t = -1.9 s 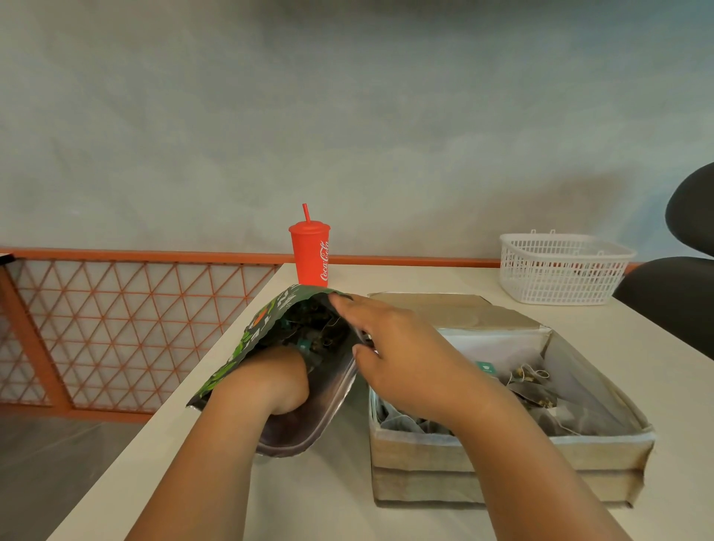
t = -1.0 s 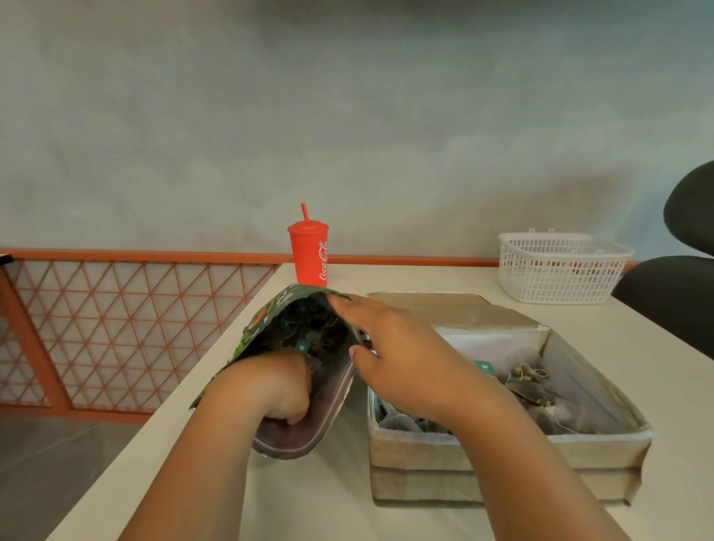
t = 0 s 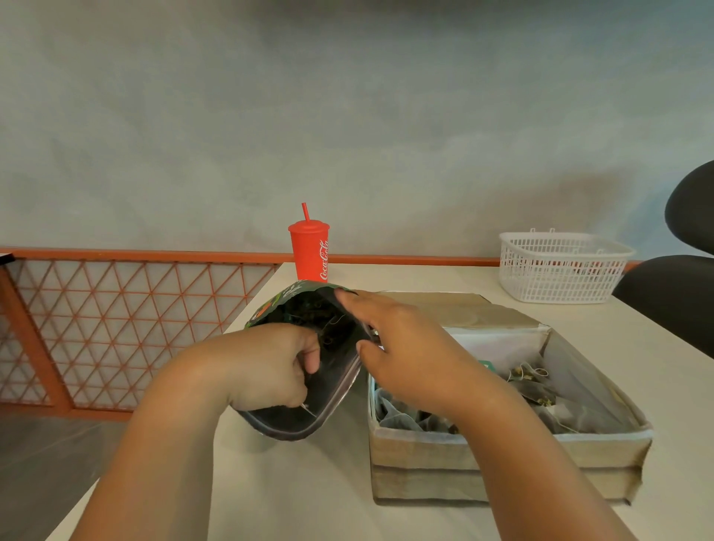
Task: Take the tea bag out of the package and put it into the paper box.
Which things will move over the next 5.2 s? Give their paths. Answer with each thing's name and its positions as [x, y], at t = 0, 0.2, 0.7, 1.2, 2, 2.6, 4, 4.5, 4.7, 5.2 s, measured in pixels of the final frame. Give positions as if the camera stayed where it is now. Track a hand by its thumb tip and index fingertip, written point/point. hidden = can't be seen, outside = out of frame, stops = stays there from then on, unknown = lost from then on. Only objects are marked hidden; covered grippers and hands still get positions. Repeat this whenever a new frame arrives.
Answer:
green tea pouch: [301, 351] [303, 352] [303, 358] [300, 356] [305, 360] [300, 394] [300, 394] [300, 394] [300, 394] [303, 385]
pyramid tea bag: hidden hidden hidden hidden [347, 353] [355, 308] hidden [442, 349] [437, 333] [494, 312]
left hand: [302, 388]/[318, 375] [305, 372]/[318, 368] [326, 333]/[339, 348] [316, 365]/[319, 355] [347, 321]/[339, 337] [348, 281]/[340, 301] [380, 314]/[393, 302] [378, 309]/[386, 303] [380, 308]/[385, 291] [325, 465]/[354, 337]
right hand: [351, 334]/[322, 277] [351, 334]/[325, 275] [358, 334]/[325, 279] [353, 335]/[324, 278] [355, 331]/[325, 276] [347, 363]/[322, 369] [360, 351]/[348, 335] [414, 293]/[409, 297] [427, 278]/[417, 279] [512, 252]/[489, 260]

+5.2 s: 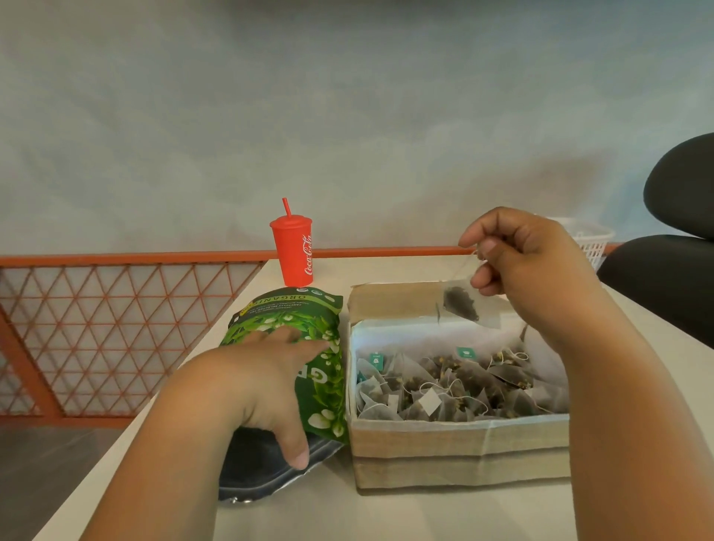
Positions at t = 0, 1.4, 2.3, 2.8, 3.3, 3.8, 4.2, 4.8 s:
green tea pouch: [279, 382] [271, 337] [267, 345] [261, 348] [260, 352] [265, 349] [265, 349] [280, 348]
left hand: [303, 459]/[332, 331] [293, 251]/[303, 250] [275, 366]/[273, 380] [268, 372]/[273, 361] [272, 380]/[276, 372] [279, 377]/[284, 372] [277, 382]/[282, 375] [293, 339]/[318, 332]
right hand: [483, 238]/[458, 247] [342, 311]/[315, 263] [333, 320]/[298, 265] [330, 322]/[294, 266] [327, 325]/[290, 272] [336, 318]/[301, 264] [331, 321]/[297, 266] [344, 314]/[308, 263]

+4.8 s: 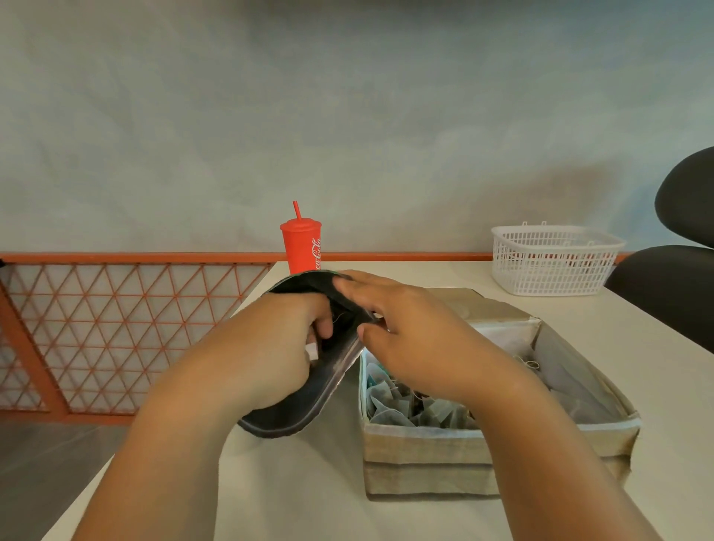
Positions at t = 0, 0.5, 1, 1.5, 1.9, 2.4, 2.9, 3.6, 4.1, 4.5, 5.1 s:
green tea pouch: [296, 351] [283, 381] [278, 400] [278, 400] [278, 400] [277, 396] [277, 392] [286, 362] [283, 337] [296, 340] [286, 337]
pyramid tea bag: hidden [310, 395] [351, 420] [364, 357] [393, 340] [427, 327] [468, 308] [526, 375] [511, 396] stops
left hand: [306, 342]/[332, 336] [348, 288]/[365, 293] [366, 294]/[372, 293] [339, 271]/[338, 271] [362, 340]/[367, 334] [314, 478]/[337, 358] [313, 462]/[346, 365] [281, 370]/[324, 326] [272, 267]/[286, 252] [299, 265]/[304, 251] [327, 330]/[339, 337]
right hand: [358, 319]/[323, 267] [342, 349]/[304, 314] [324, 365]/[313, 383] [369, 332]/[369, 343] [387, 282]/[390, 304] [422, 262]/[422, 282] [476, 254]/[470, 267] [517, 310]/[507, 308] [517, 329]/[506, 320] [348, 307]/[324, 296] [343, 316]/[317, 251]

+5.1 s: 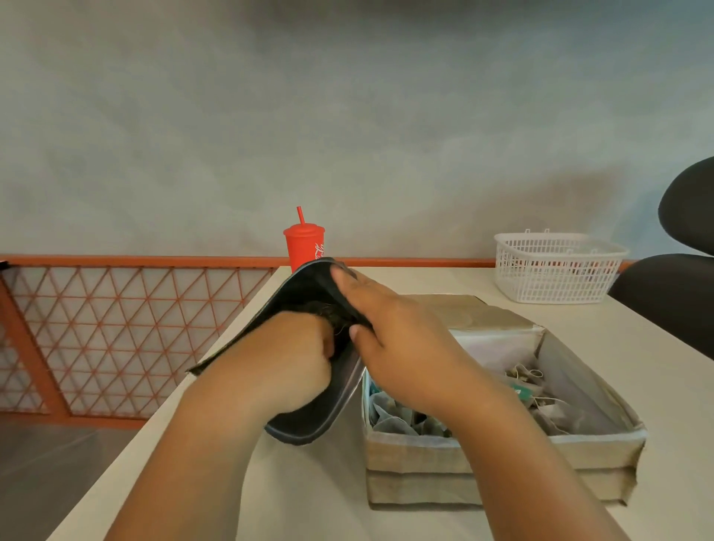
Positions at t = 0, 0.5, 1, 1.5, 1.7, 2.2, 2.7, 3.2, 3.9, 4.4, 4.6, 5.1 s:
green tea pouch: [292, 344] [271, 357] [290, 348] [267, 380] [277, 386] [277, 386] [277, 386] [293, 374] [293, 359] [300, 348] [306, 355] [296, 357]
pyramid tea bag: hidden hidden hidden [296, 342] [296, 330] [346, 309] [446, 301] [434, 369] [426, 368] [422, 378] stops
left hand: [331, 336]/[343, 343] [287, 387]/[283, 366] [294, 350]/[297, 355] [296, 318]/[304, 323] [296, 310]/[304, 309] [339, 293]/[344, 284] [317, 415]/[320, 331] [261, 365]/[300, 313] [273, 307]/[299, 273] [289, 272]/[302, 264] [303, 276]/[317, 268] [326, 354]/[347, 355]
right hand: [347, 322]/[322, 257] [321, 348]/[278, 281] [333, 330]/[308, 265] [320, 352]/[294, 321] [311, 380]/[290, 362] [350, 316]/[342, 297] [454, 282]/[448, 276] [454, 354]/[429, 348] [444, 352]/[430, 358] [376, 302]/[351, 294] [343, 327]/[307, 288] [358, 337]/[310, 276]

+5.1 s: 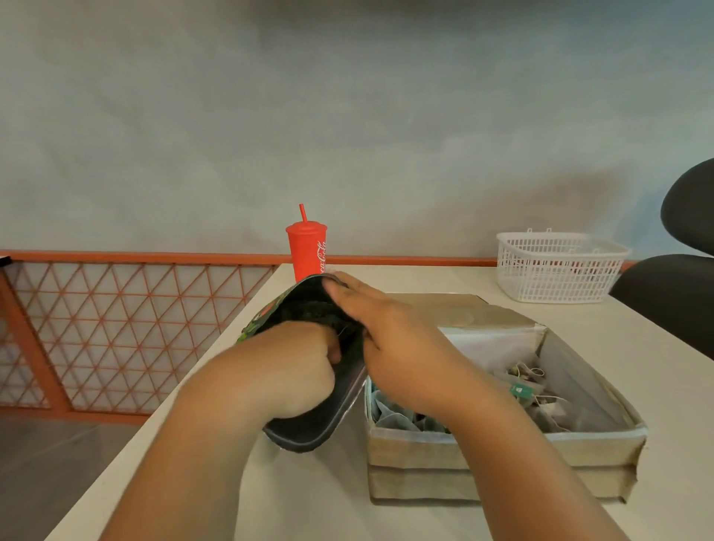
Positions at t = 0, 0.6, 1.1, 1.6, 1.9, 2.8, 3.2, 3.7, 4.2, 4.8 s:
green tea pouch: [303, 351] [267, 364] [301, 345] [278, 363] [281, 380] [281, 380] [294, 379] [295, 373] [295, 361] [302, 347]
pyramid tea bag: hidden hidden [320, 347] [301, 314] [300, 305] [364, 301] [465, 288] [517, 324] [514, 369] [514, 369]
left hand: [330, 350]/[350, 351] [293, 374]/[293, 366] [310, 330]/[328, 334] [309, 284]/[328, 263] [311, 277]/[314, 267] [343, 319]/[336, 320] [304, 425]/[313, 335] [269, 396]/[309, 329] [266, 309]/[301, 282] [287, 266]/[303, 253]
right hand: [362, 334]/[314, 272] [332, 359]/[273, 301] [360, 318]/[321, 269] [339, 333]/[299, 291] [313, 377]/[290, 360] [350, 316]/[341, 290] [452, 291]/[437, 280] [522, 327]/[499, 326] [521, 315]/[496, 294] [356, 316]/[320, 299]

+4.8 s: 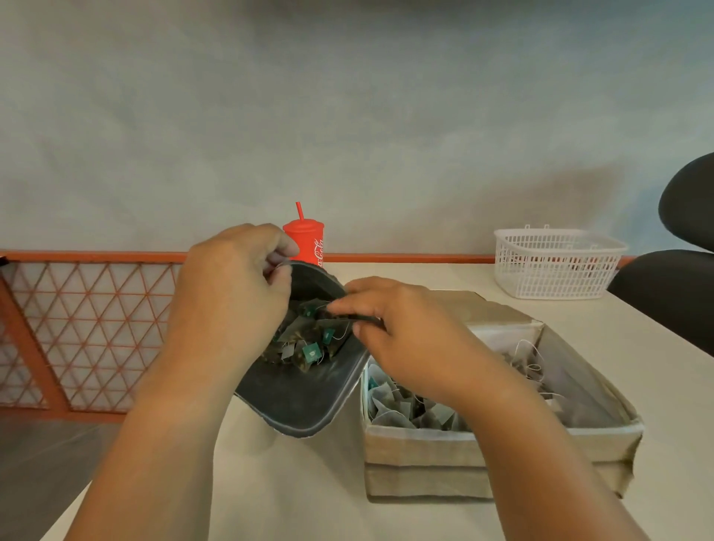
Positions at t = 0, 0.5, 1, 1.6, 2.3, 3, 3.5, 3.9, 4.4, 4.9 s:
green tea pouch: [296, 346] [288, 348] [262, 366] [294, 351] [271, 376] [280, 374] [280, 374] [280, 374] [290, 362] [298, 350]
pyramid tea bag: hidden hidden hidden hidden [324, 312] [326, 290] [353, 332] [399, 328] [405, 396] [405, 394]
left hand: [281, 264]/[296, 251] [333, 338]/[346, 328] [297, 345]/[303, 337] [326, 345]/[329, 352] [318, 300]/[340, 271] [313, 281]/[329, 271] [348, 309]/[364, 291] [340, 344]/[337, 298] [267, 338]/[302, 311] [290, 272]/[305, 271]
right hand: [351, 314]/[315, 297] [354, 317]/[311, 268] [332, 340]/[272, 299] [354, 317]/[317, 269] [318, 375]/[296, 354] [324, 348]/[319, 336] [344, 298]/[339, 296] [389, 298]/[386, 293] [422, 365]/[406, 375] [349, 330]/[320, 320]

